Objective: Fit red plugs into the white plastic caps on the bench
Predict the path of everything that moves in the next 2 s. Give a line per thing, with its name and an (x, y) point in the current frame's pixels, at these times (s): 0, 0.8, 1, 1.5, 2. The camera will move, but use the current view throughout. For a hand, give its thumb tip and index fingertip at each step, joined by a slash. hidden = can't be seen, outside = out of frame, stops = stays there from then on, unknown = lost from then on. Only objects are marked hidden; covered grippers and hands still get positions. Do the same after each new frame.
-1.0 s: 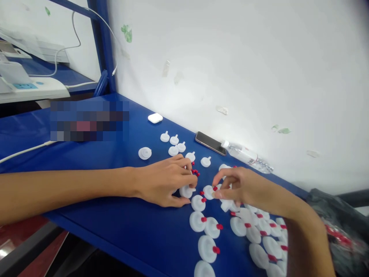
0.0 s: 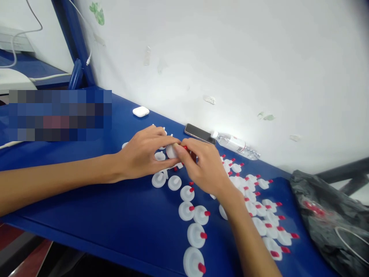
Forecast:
white plastic nozzle cap: (172, 151) (169, 144) (150, 197) (153, 197) (160, 203)
white plastic nozzle cap: (187, 193) (187, 193) (187, 193) (187, 193) (184, 174)
small red plug: (185, 148) (209, 144) hidden hidden hidden
left hand: (182, 157)/(182, 144) (185, 150)/(176, 156) (162, 203)/(164, 188) (156, 204)/(157, 186) (173, 169)/(178, 166)
right hand: (179, 146)/(188, 162) (206, 146)/(206, 144) (200, 170)/(202, 176) (189, 178)/(190, 181) (189, 180)/(181, 168)

